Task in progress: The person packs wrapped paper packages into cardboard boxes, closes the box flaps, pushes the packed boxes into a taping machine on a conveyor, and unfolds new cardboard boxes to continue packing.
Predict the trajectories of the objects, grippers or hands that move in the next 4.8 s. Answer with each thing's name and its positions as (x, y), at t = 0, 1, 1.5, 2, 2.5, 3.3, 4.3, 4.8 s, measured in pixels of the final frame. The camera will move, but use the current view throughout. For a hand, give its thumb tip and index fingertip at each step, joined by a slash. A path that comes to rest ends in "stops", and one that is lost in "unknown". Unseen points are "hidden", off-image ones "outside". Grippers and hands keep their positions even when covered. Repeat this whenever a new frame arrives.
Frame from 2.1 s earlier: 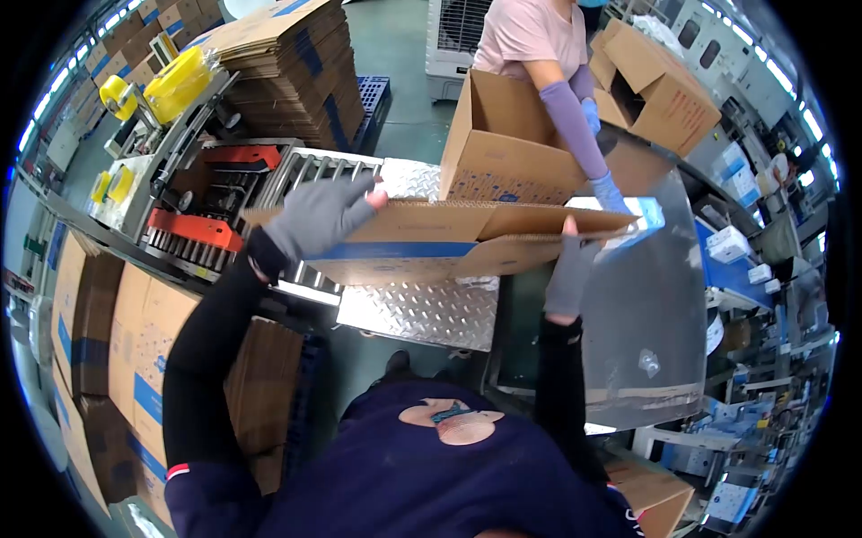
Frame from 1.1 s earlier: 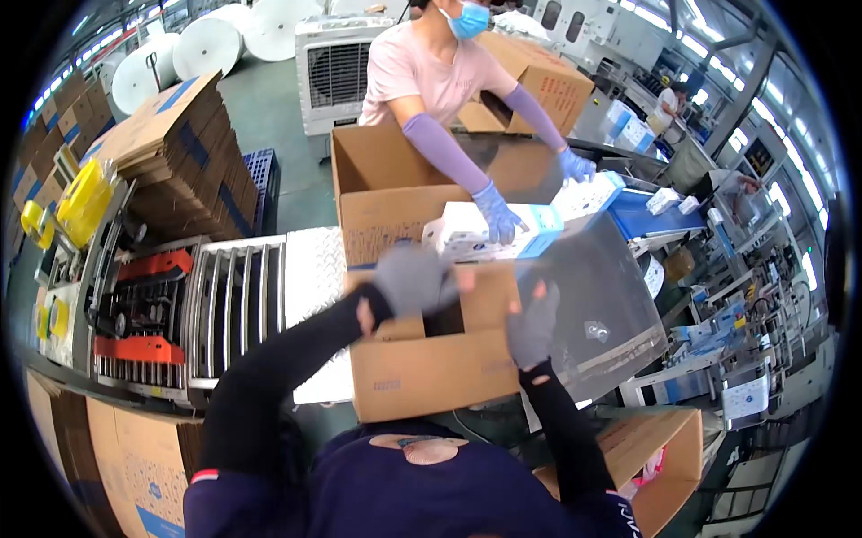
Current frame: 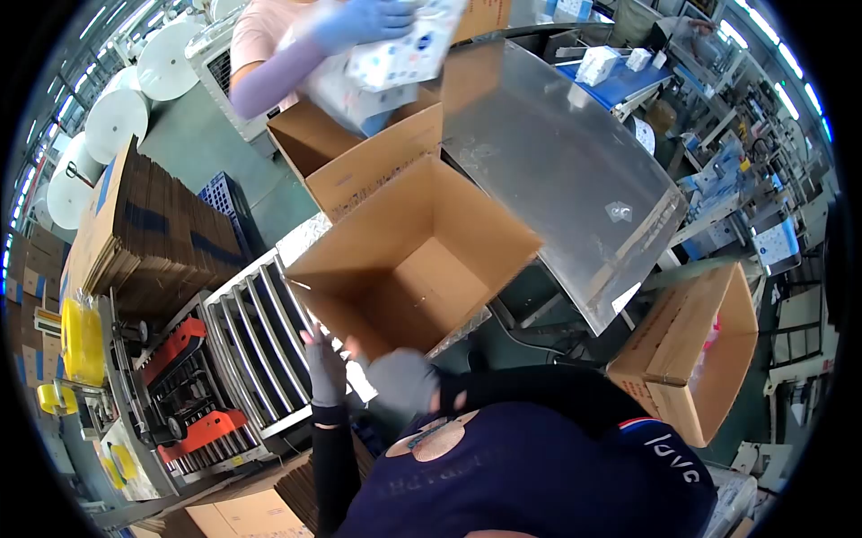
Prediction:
brown cardboard box with blue print: (411, 262) (434, 254) (431, 259) (429, 248) stops
left hand: (306, 337)/(328, 320) (372, 276)/(370, 272) (364, 281)/(358, 278) (365, 272)/(357, 271) (380, 256)/(366, 276) (369, 271)/(361, 277) (371, 270)/(357, 282) (371, 270)/(357, 285)
right hand: (378, 382)/(362, 344) (550, 220)/(556, 202) (560, 289)/(570, 252) (561, 291)/(566, 256) stops

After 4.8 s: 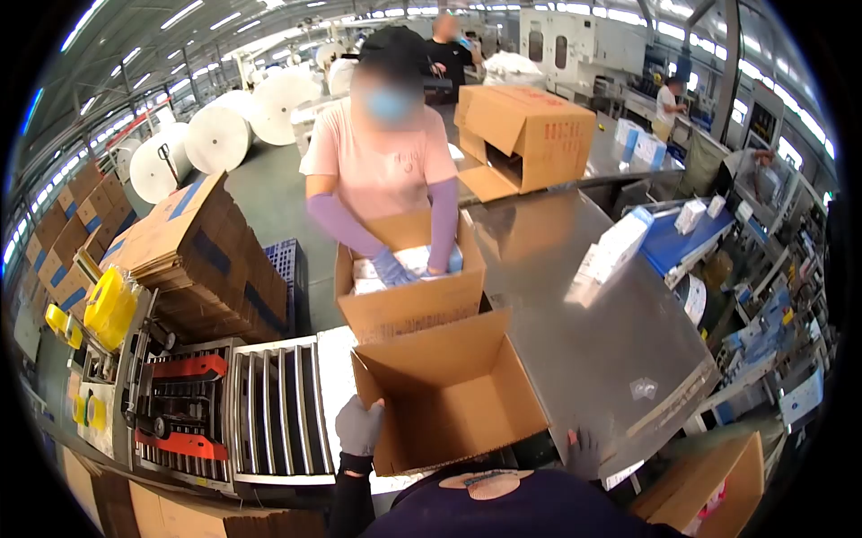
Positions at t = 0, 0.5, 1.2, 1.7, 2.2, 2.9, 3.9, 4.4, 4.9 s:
left hand: (383, 402)/(367, 409) (381, 401)/(373, 398) (397, 397)/(367, 392) (390, 400)/(369, 400) (385, 399)/(369, 402) (390, 400)/(372, 394) (391, 398)/(369, 396) (387, 389)/(372, 387) unknown
right hand: (556, 463)/(572, 433) (558, 462)/(574, 432) (558, 460)/(574, 431) (560, 461)/(578, 431) (558, 462)/(575, 431) (560, 460)/(576, 432) (560, 460)/(576, 433) (600, 337)/(607, 314) unknown

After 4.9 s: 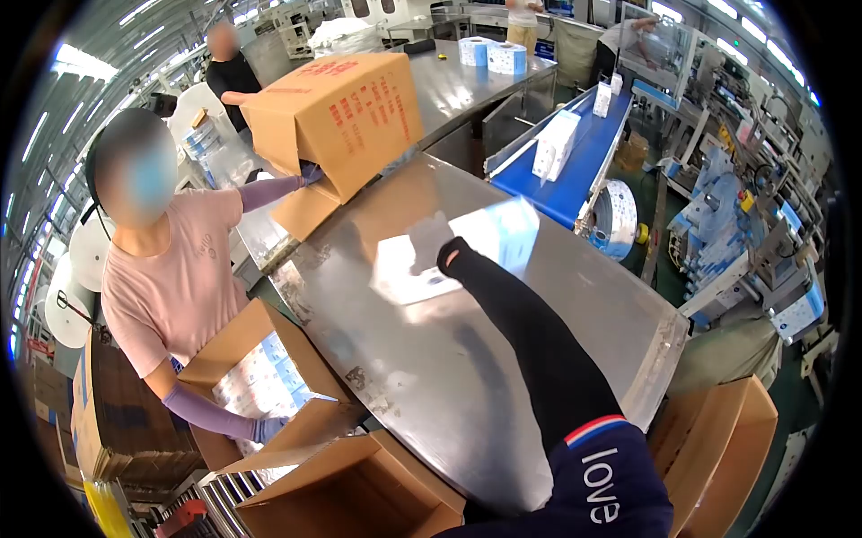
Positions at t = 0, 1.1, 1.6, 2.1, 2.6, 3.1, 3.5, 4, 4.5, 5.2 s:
brown cardboard box with blue print: (353, 495) (353, 495) (353, 495) (353, 495) (353, 495) (359, 503) (364, 513) stops
white and blue wrapped paper package: hidden (443, 377) outside outside (402, 529) (404, 537) (392, 531) (370, 525) stops
white and blue wrapped paper package: (555, 144) (484, 224) (451, 306) (351, 512) (367, 509) stops
white and blue wrapped paper package: (602, 98) (602, 98) (602, 98) (602, 98) (602, 98) (602, 98) (602, 98) (488, 221) (484, 335) (450, 458)
white and blue wrapped paper package: (617, 83) (617, 83) (617, 83) (617, 83) (617, 83) (617, 83) (617, 83) (617, 83) (617, 83) (484, 221)

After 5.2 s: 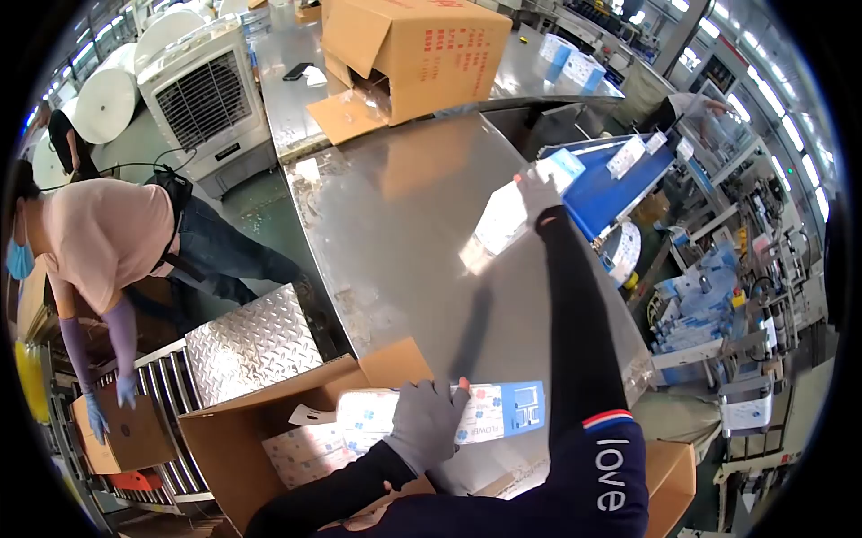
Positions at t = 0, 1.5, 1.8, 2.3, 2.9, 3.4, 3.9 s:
white and blue wrapped paper package: (442, 414) (346, 482) (346, 481) (351, 475) (344, 478) stops
white and blue wrapped paper package: (525, 199) (314, 407) stops
white and blue wrapped paper package: (626, 156) (626, 156) (523, 205) (463, 277) (293, 470) (319, 451) (319, 449)
white and blue wrapped paper package: (656, 141) (656, 141) (656, 141) (656, 141) (656, 141) (656, 141) (521, 195)
left hand: (455, 433)/(461, 381) (337, 509)/(327, 463) (338, 506)/(328, 460) (334, 490)/(328, 461) (342, 495)/(332, 474) (334, 489)/(307, 429) (332, 490)/(308, 431)
right hand: (525, 194)/(517, 170) (365, 408)/(354, 382) (546, 208)/(537, 177) (477, 282)/(493, 239) (323, 466)/(300, 441) (518, 312)/(536, 287) (489, 209)/(496, 175)

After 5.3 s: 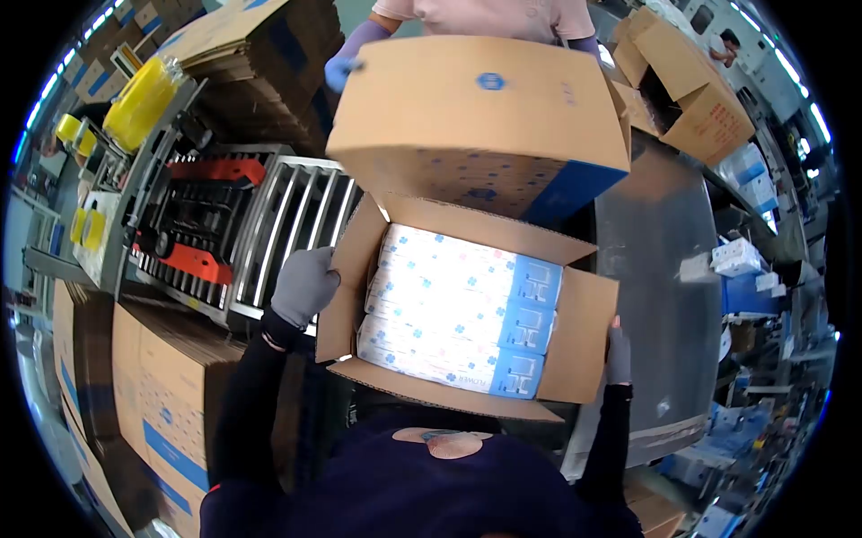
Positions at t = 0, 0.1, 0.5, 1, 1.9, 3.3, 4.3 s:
brown cardboard box with blue print: (458, 309) (402, 295) (323, 263) (304, 265) (163, 212) hidden hidden
brown cardboard box with blue print: (162, 403) (162, 403) (162, 403) (162, 403) (162, 403) (458, 468) (545, 447)
left hand: (336, 270)/(337, 261) (298, 258)/(297, 253) (316, 201)/(305, 190) (293, 216)/(281, 198) (197, 312)/(161, 292) (374, 467)/(359, 457) (586, 420)/(567, 402)
right hand: (605, 321)/(603, 318) (533, 336)/(536, 309) (387, 302)/(401, 250) (401, 296)/(410, 282) (250, 229)/(271, 209) (616, 384)/(623, 362) (563, 469)/(576, 421)

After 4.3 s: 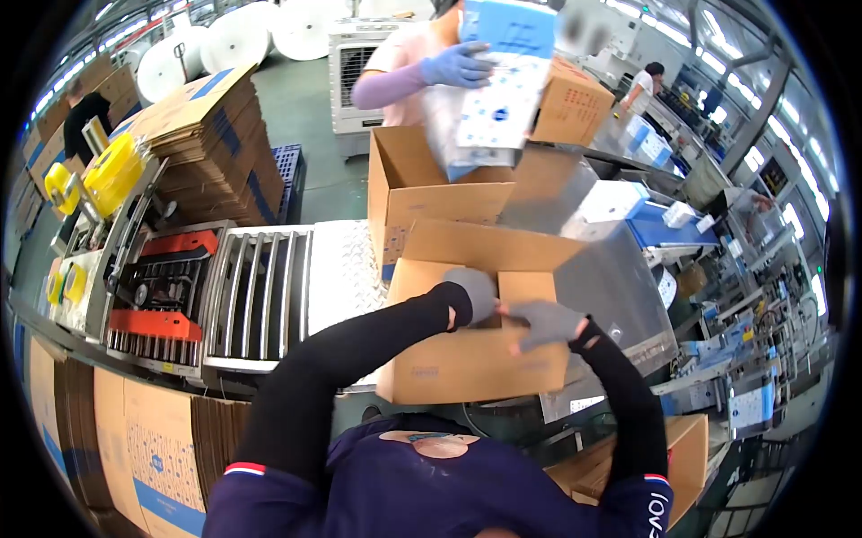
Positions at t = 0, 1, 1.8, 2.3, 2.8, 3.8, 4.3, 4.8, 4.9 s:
brown cardboard box with blue print: (471, 316) (370, 290) (425, 310) (423, 304) (458, 276) stops
left hand: (502, 300)/(484, 298) (261, 310)/(281, 314) (339, 292)/(341, 279) (339, 287)/(335, 290) (383, 267)/(378, 268) (392, 268)/(375, 260) (394, 264)/(377, 257) (394, 260)/(380, 248) (396, 259)/(382, 248)
right hand: (514, 358)/(503, 317) (479, 318)/(477, 318) (517, 304)/(543, 273) (479, 325)/(480, 313) (549, 336)/(567, 319) (552, 349)/(572, 336) stops

